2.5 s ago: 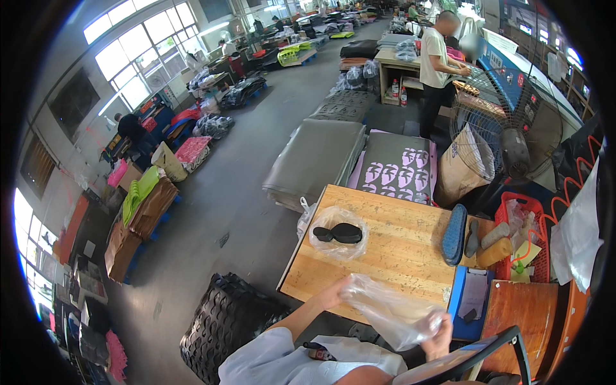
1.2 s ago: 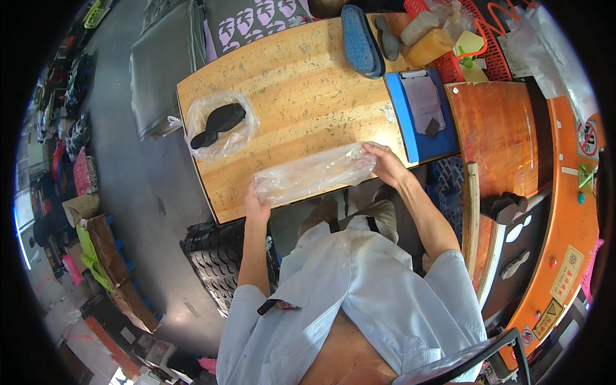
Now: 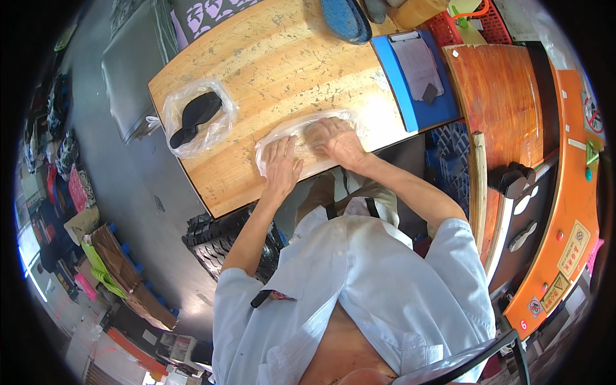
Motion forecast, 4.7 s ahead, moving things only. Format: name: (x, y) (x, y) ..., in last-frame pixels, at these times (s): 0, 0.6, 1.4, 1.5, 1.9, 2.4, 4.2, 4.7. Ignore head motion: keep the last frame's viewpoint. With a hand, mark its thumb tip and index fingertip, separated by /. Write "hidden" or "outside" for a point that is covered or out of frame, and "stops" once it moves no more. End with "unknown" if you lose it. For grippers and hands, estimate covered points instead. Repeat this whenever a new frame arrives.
clear plastic bag: (304, 141) (298, 135) (315, 143) (317, 144) (326, 148) stops
stack of black sole cutouts: (513, 179) (513, 179) (506, 176) (507, 174) (507, 168) (515, 152) (499, 142) (500, 139)
left hand: (304, 167)/(292, 135) (285, 163)/(273, 135) (504, 166)/(493, 157) (504, 165)/(493, 159) (501, 149)/(493, 150) (490, 148)/(508, 117) (478, 143)/(499, 118) (480, 138)/(486, 102)
right hand: (325, 149)/(319, 124) (322, 139)/(317, 124) (500, 177)/(485, 174) (499, 173)/(485, 172) (506, 161)/(491, 166) (492, 169)/(508, 150) (479, 155)/(511, 141) (499, 154)/(506, 134)

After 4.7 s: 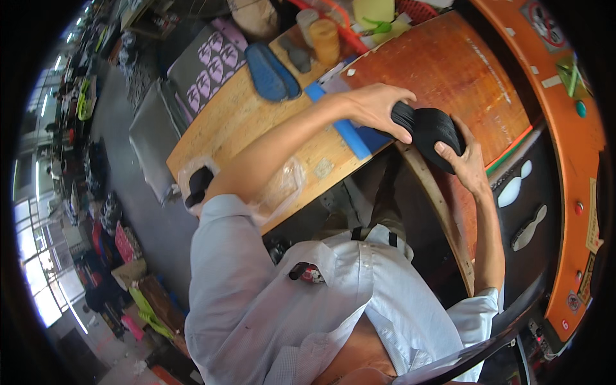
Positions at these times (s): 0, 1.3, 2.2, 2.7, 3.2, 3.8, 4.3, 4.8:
clear plastic bag: (279, 190) (273, 202) (227, 213) (221, 211) hidden hidden hidden hidden
stack of black sole cutouts: (428, 132) (266, 189) (216, 202) (213, 205) hidden hidden hidden hidden
sole-shaped metal cutting die: (529, 227) (529, 227) (529, 227) (529, 227) (529, 227) (539, 215) (545, 196) (556, 193)
reddish wooden sliding press table: (467, 173) (467, 173) (467, 173) (467, 173) (467, 173) (467, 173) (467, 173) (490, 220)
left hand: (403, 141)/(410, 99) (259, 200)/(247, 193) (203, 213)/(208, 215) (214, 232)/(210, 231) (367, 173)/(370, 167) (486, 175)/(491, 174) (486, 179)/(492, 178) (476, 185)/(482, 182)
right hand: (436, 148)/(451, 120) (276, 184)/(285, 171) (218, 196)/(231, 186) (302, 191)/(303, 190) (483, 249)/(480, 247) (515, 208)/(530, 208) (509, 192)/(524, 189) (511, 186)/(527, 186)

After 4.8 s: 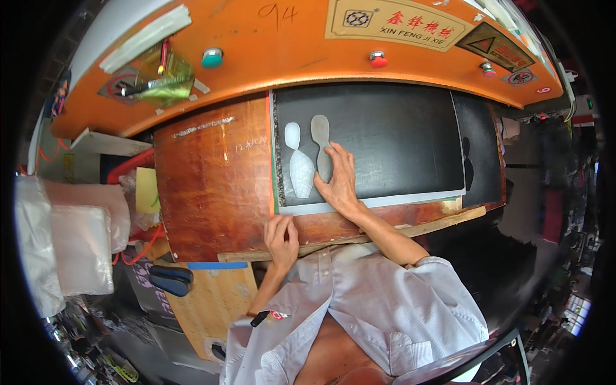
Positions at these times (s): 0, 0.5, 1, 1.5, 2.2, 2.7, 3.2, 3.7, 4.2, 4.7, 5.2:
sole-shaped metal cutting die: (322, 147) (335, 103) (335, 103) (335, 103) (335, 103) (366, 104) (347, 102) (359, 85) (359, 85) (359, 85) (343, 112)
reddish wooden sliding press table: (327, 226) (339, 179) (348, 122) (376, 107) (365, 160) (365, 160) (363, 175) (364, 148) (376, 119) (360, 131) (347, 196)
left hand: (290, 223)/(289, 217) (290, 181)/(289, 178) (283, 130)/(282, 130) (280, 118)/(279, 119) (300, 130)/(296, 112) (321, 170)/(313, 149) (308, 195)/(307, 187) (302, 146)/(299, 142) (291, 116)/(289, 115) (304, 131)/(302, 130) (322, 139)/(319, 118)
right hand: (317, 173)/(327, 148) (390, 126)/(395, 120) (481, 64)/(479, 75) (389, 120)/(391, 115) (339, 129)/(358, 108) (357, 147)/(367, 128) (332, 141)/(348, 116) (474, 63)/(474, 67) (383, 120)/(385, 113) (385, 134)/(386, 129) (328, 140)/(347, 116)

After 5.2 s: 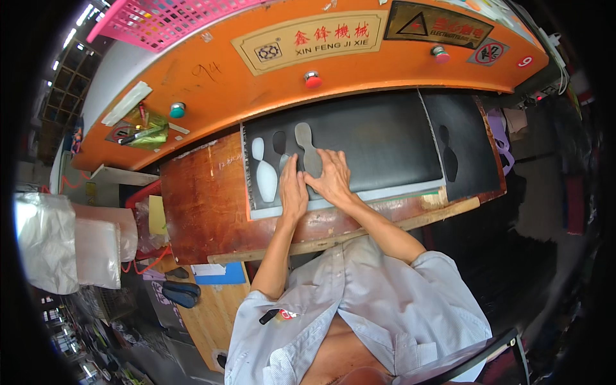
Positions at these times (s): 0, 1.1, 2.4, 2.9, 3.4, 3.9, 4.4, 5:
sole-shaped metal cutting die: (308, 149) (333, 124) (333, 124) (370, 151) (355, 139) hidden hidden (377, 159)
reddish wooden sliding press table: (327, 224) (337, 190) (342, 182) (352, 228) (339, 214) (349, 151) (379, 167) (353, 216)
left hand: (298, 174)/(295, 156) (306, 191)/(307, 186) (311, 183)/(308, 176) (334, 194)/(325, 174) (316, 222)/(317, 215) (307, 163)/(306, 158) (311, 169)/(308, 166) (332, 221)/(331, 221)
right hand: (304, 174)/(321, 149) (408, 108)/(407, 110) (373, 172)/(382, 163) (369, 178)/(379, 157) (351, 165)/(367, 144) (420, 87)/(422, 89) (367, 182)/(373, 173) (384, 199)/(395, 188)

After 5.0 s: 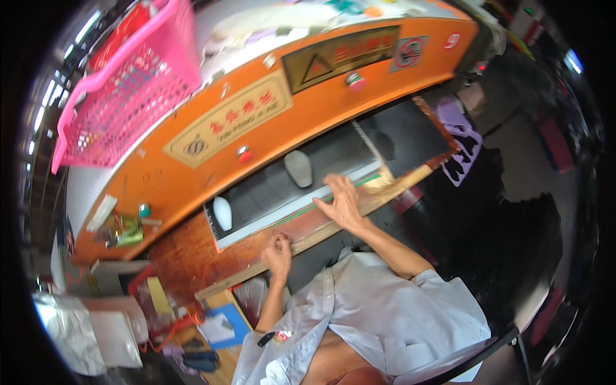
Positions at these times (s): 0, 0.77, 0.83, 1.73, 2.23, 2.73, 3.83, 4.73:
sole-shaped metal cutting die: (298, 167) (332, 183) (331, 181) (316, 148) (316, 148) (336, 187) hidden (333, 134)
reddish wooden sliding press table: (303, 229) (326, 269) (324, 266) (295, 199) (298, 206) (316, 275) (294, 197) (296, 199)
left hand: (284, 239)/(285, 240) (302, 283)/(302, 282) (300, 277)/(300, 276) (264, 212)/(266, 216) (273, 217)/(272, 221) (305, 281)/(305, 282) (264, 210)/(266, 214) (273, 214)/(271, 218)
right hand: (320, 202)/(327, 187) (337, 205)/(340, 183) (334, 202)/(337, 181) (336, 182)/(337, 176) (336, 192)/(336, 190) (337, 203)/(344, 181) (348, 121)/(349, 118) (331, 189)/(332, 186)

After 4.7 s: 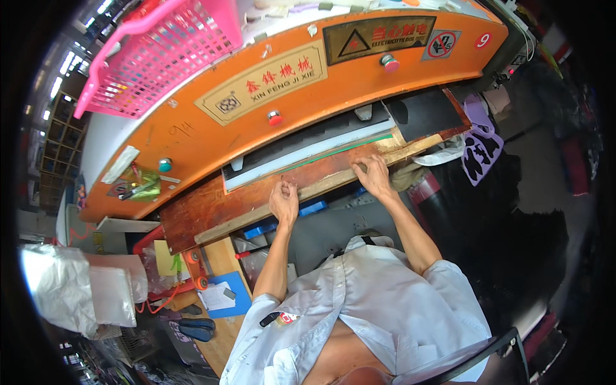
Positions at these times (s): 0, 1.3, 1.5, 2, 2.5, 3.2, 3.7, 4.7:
sole-shaped metal cutting die: (364, 113) (384, 159) (334, 177) (237, 179) (240, 178) hidden hidden hidden
layered black rubber sheets: (308, 139) (320, 188) (317, 192) (302, 184) (313, 177) (312, 150) (308, 153) (304, 151)
reddish wooden sliding press table: (318, 173) (236, 271) (236, 271) (236, 271) (230, 257) (302, 204) (298, 205) (290, 195)
left hand: (292, 186)/(290, 189) (325, 261)/(334, 270) (334, 277)/(343, 281) (271, 277)/(274, 280) (265, 265)/(269, 274) (235, 208)/(243, 221) (235, 202)/(240, 210) (236, 199)/(242, 208)
right hand: (355, 167)/(356, 164) (386, 167)/(386, 154) (338, 188)/(339, 170) (243, 202)/(246, 179) (286, 173)/(292, 159) (400, 136)/(404, 151) (383, 59)/(386, 66) (400, 130)/(405, 139)

